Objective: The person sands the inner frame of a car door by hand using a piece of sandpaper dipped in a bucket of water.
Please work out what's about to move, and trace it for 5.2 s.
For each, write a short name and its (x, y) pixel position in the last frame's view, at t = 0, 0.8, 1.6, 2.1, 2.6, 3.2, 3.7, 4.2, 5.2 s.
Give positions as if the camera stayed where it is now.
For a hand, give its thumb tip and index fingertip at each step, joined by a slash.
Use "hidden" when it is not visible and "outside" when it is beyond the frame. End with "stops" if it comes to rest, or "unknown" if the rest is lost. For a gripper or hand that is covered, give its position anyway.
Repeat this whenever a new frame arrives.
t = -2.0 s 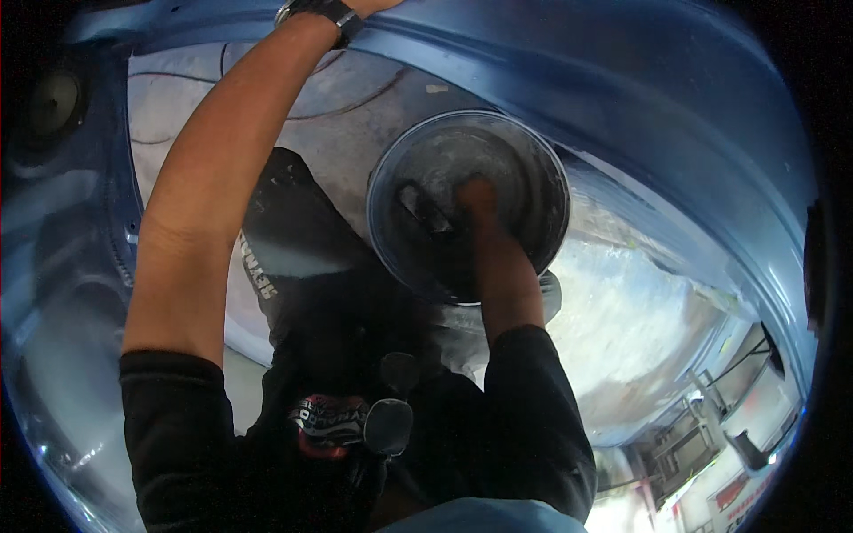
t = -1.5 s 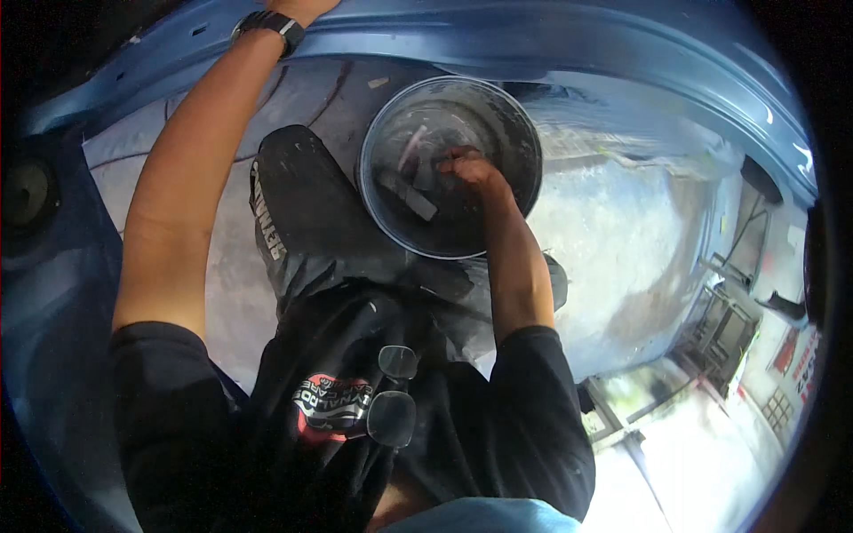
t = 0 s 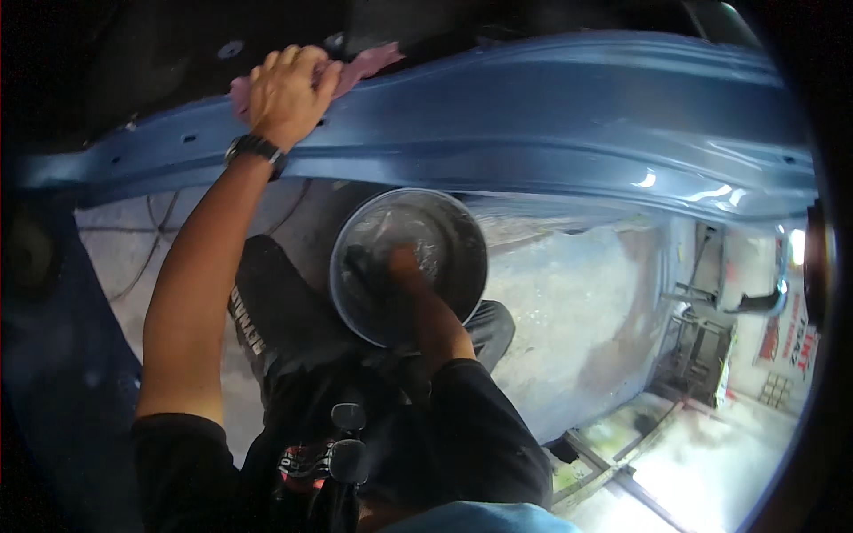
dark sandpaper wrapped around a yellow pad: hidden (663, 131) (650, 111) (545, 95) (612, 100) (441, 128) (518, 120) (662, 137) (631, 107)
left hand: (341, 66)/(324, 62) (353, 58)/(338, 54) (355, 63)/(343, 55) (352, 67)/(342, 57) (349, 65)/(339, 57) (369, 68)/(357, 60) (344, 64)/(334, 54) stops
right hand: (390, 260)/(392, 254) (644, 154)/(651, 93) (603, 113)/(619, 96) (513, 114)/(524, 85) (569, 104)/(578, 74) (416, 171)/(413, 137) (491, 145)/(500, 105) (627, 125)/(655, 106) (599, 120)/(621, 89)

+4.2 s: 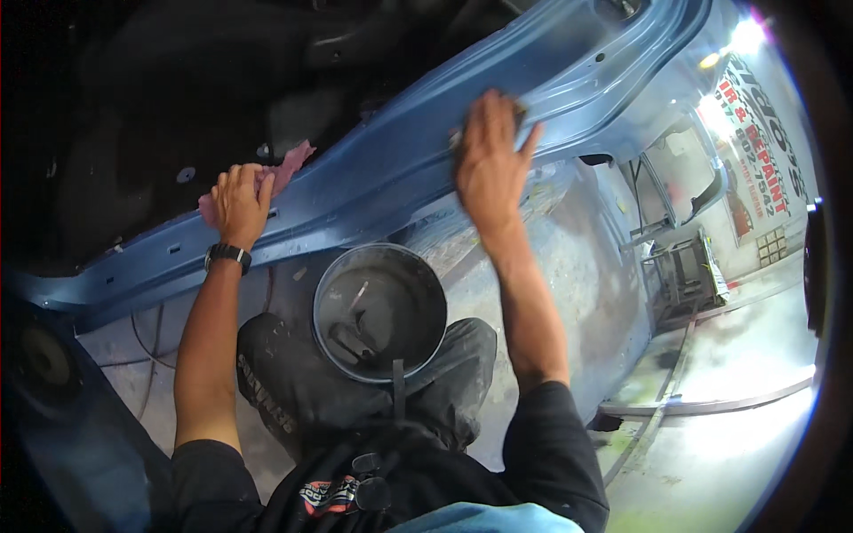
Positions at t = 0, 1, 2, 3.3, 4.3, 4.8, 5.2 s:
dark sandpaper wrapped around a yellow pad: (493, 120) (467, 114) (439, 120) (409, 166) (391, 309) stops
left hand: (269, 179)/(260, 172) (266, 179)/(255, 171) (266, 179)/(257, 171) (220, 215)/(199, 190) (398, 183)/(382, 125) (376, 215)/(353, 161) (320, 228)/(292, 186)
right hand: (464, 128)/(480, 103) (448, 137)/(455, 106) (433, 139)/(426, 118) (395, 196)/(394, 158) (392, 307)/(392, 311) (385, 306)/(389, 310) (416, 282)/(392, 289)

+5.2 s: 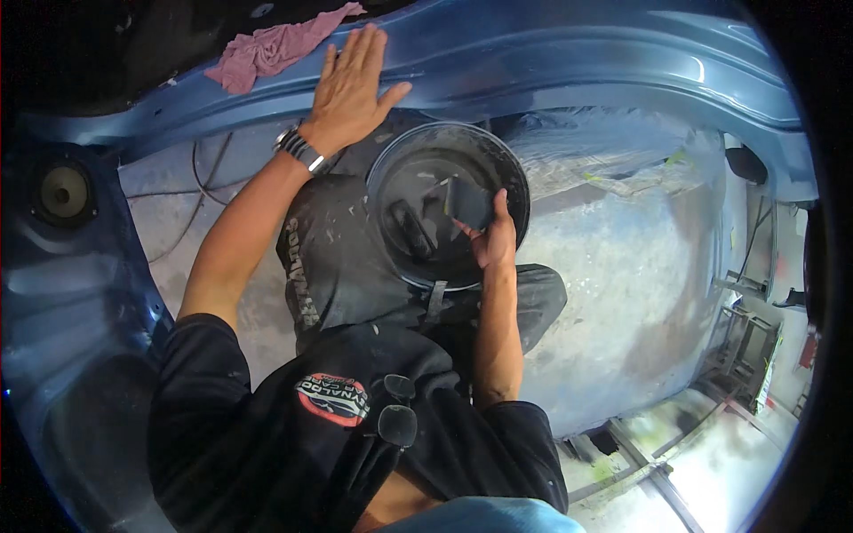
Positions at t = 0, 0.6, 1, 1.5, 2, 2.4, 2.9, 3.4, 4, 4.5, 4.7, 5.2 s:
dark sandpaper wrapped around a yellow pad: (469, 204) (476, 199) (481, 205) (499, 177) (508, 182) (503, 198) hidden hidden (509, 5) (504, 21) (442, 49) (411, 55)
left hand: (406, 85)/(382, 32) (345, 99)/(366, 83) (470, 190)/(464, 162) (447, 166)/(461, 179) (467, 202)/(459, 205) (675, 59)/(677, 15) (442, 82)/(429, 23) (375, 100)/(372, 53) (379, 95)/(375, 49) (377, 90)/(367, 48) (363, 90)/(350, 51) (359, 92)/(347, 53)
right hand: (505, 189)/(475, 186) (518, 191)/(486, 178) (520, 204)/(487, 179) (509, 188)/(511, 189) (522, 195)/(521, 196) (499, 189)/(503, 188) (416, 189)/(425, 187) (436, 208)/(434, 198) (485, 42)/(483, 3) (461, 51)/(474, 19) (415, 81)/(419, 42) (373, 80)/(390, 50)

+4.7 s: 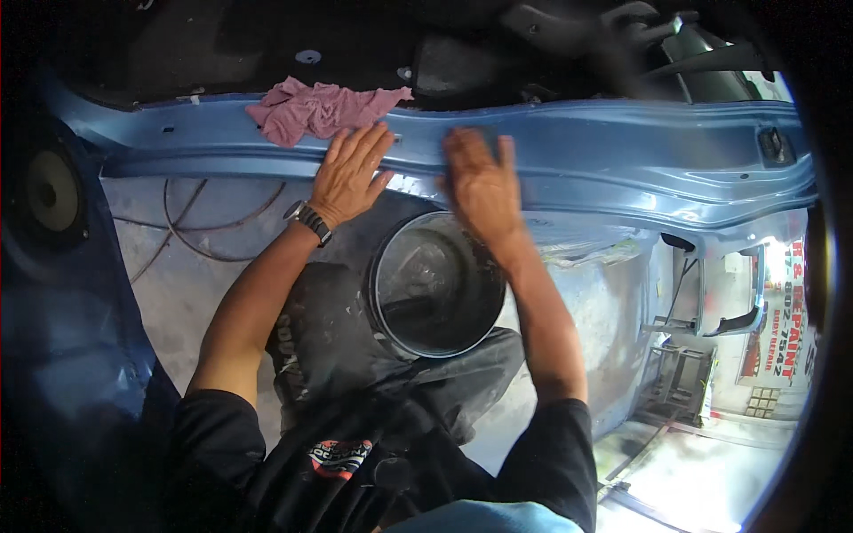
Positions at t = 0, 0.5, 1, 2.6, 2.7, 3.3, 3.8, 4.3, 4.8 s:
dark sandpaper wrapped around a yellow pad: (471, 153) (440, 150) (538, 136) (639, 160) (652, 167) hidden hidden (714, 164) (694, 170)
left hand: (389, 171)/(390, 131) (383, 171)/(385, 132) (370, 166)/(371, 128) (371, 168)/(372, 132) (375, 169)/(377, 133) (637, 181)/(668, 136) (636, 178)/(664, 133) (480, 170)/(481, 123) (475, 168)/(479, 124)
right hand: (443, 176)/(451, 141) (403, 165)/(420, 138) (505, 150)/(518, 124) (563, 154)/(590, 135) (588, 151)/(616, 138) (430, 248)/(444, 222) (633, 263)/(660, 241) (659, 157)/(684, 141) (666, 154)/(689, 138)

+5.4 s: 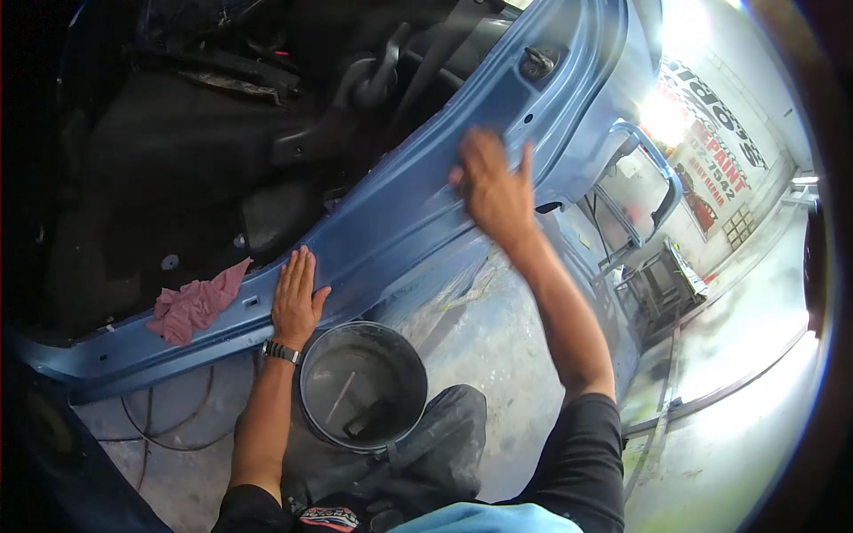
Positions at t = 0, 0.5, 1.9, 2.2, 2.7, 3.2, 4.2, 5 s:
dark sandpaper wrapped around a yellow pad: (485, 152) (479, 162) (491, 153) (489, 158) (425, 180) (518, 133) hidden (384, 399)
right hand: (459, 169)/(473, 134) (453, 176)/(471, 144) (447, 190)/(461, 154) (449, 188)/(464, 156) (402, 201)/(417, 173) (453, 174)/(472, 144) (365, 353)/(369, 318) (382, 396)/(385, 398)

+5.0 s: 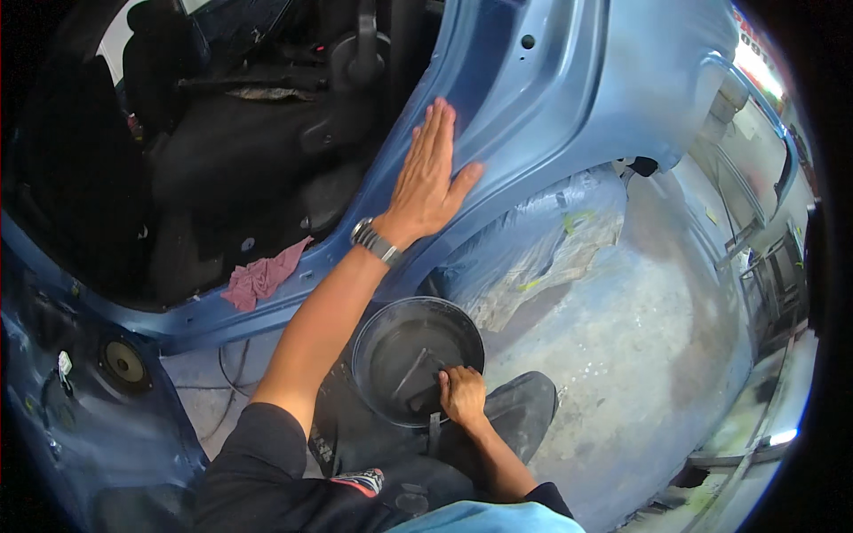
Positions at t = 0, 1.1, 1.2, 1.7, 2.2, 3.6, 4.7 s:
dark sandpaper wrapped around a yellow pad: (444, 378) (439, 378) (446, 373) (442, 372) (443, 372) (455, 239) (454, 240)
left hand: (475, 169)/(441, 106) (513, 225)/(534, 149) (491, 240)/(513, 169) (430, 274)/(442, 223) (458, 240)/(473, 206) (415, 226)/(404, 194) unknown
right hand: (441, 375)/(447, 377) (437, 376)/(444, 381) (437, 376)/(444, 381) (440, 374)/(444, 378) (444, 371)/(450, 373) (449, 222)/(456, 233) (454, 217)/(456, 232)

